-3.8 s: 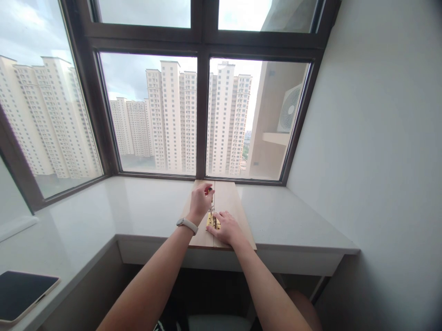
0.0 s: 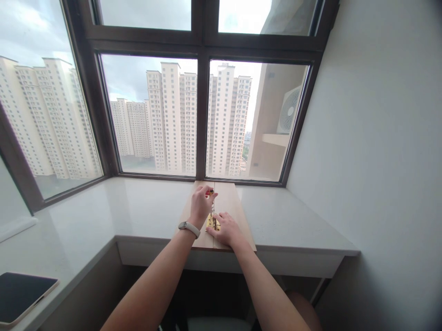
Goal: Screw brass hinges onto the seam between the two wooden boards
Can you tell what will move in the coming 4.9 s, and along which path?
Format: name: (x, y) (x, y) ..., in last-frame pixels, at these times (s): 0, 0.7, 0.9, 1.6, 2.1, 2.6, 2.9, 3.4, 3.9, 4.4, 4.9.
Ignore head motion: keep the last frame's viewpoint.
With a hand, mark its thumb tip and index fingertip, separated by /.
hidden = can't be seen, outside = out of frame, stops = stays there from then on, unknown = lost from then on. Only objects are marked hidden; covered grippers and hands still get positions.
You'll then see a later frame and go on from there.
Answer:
yellow and black screwdriver: (211, 200) (210, 201) (210, 200) (210, 201) (209, 200) (215, 197) (230, 198) (237, 203) (239, 202) (235, 204) (233, 202)
left hand: (216, 193)/(214, 191) (214, 192)/(213, 191) (216, 194)/(213, 192) (215, 193)/(213, 192) (213, 192)/(212, 190) (220, 191)/(217, 189) (214, 195)/(215, 195) (212, 211)/(213, 212) (219, 209)/(221, 209) (219, 213)/(221, 214) (220, 214)/(222, 215)
right hand: (209, 230)/(213, 215) (210, 230)/(213, 215) (209, 230)/(213, 215) (209, 230)/(213, 215) (209, 230)/(213, 215) (217, 204)/(220, 194) (226, 200)/(226, 196) (234, 205)/(234, 203) (235, 201)/(238, 199) (233, 203)/(235, 202) (230, 200)/(233, 200)

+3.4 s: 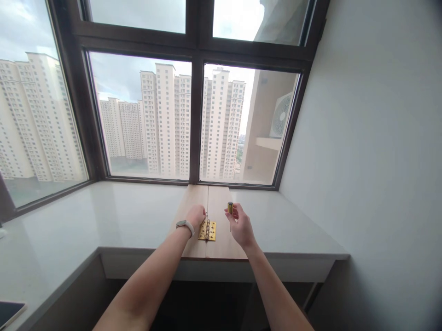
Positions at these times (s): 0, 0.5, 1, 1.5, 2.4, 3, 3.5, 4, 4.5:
yellow and black screwdriver: (231, 210) (233, 208) (229, 210) (227, 208) (221, 203) (217, 202) (219, 202) (218, 204) (218, 206)
left hand: (206, 217)/(206, 218) (213, 215)/(215, 215) (213, 219)/(214, 220) (213, 220)/(216, 221) (213, 223)/(215, 219) (214, 222)/(215, 221) (216, 220)/(216, 221) (216, 221)/(216, 221) (215, 239)/(210, 216)
right hand: (228, 211)/(228, 210) (229, 207)/(232, 205) (226, 209)/(229, 208) (224, 207)/(227, 206) (219, 201)/(221, 200) (216, 202)/(216, 199) (218, 199)/(217, 190) (215, 196)/(216, 196) (216, 198)/(219, 199)

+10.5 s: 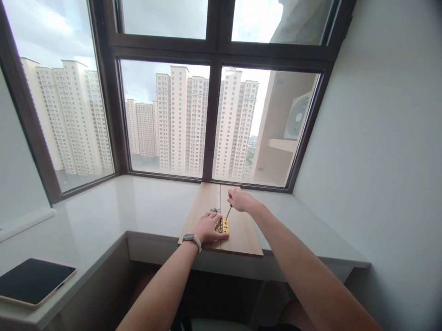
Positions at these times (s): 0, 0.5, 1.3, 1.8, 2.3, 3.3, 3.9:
left hand: (229, 238)/(224, 217) (229, 238)/(225, 217) (228, 234)/(226, 219) (226, 231)/(224, 229) stops

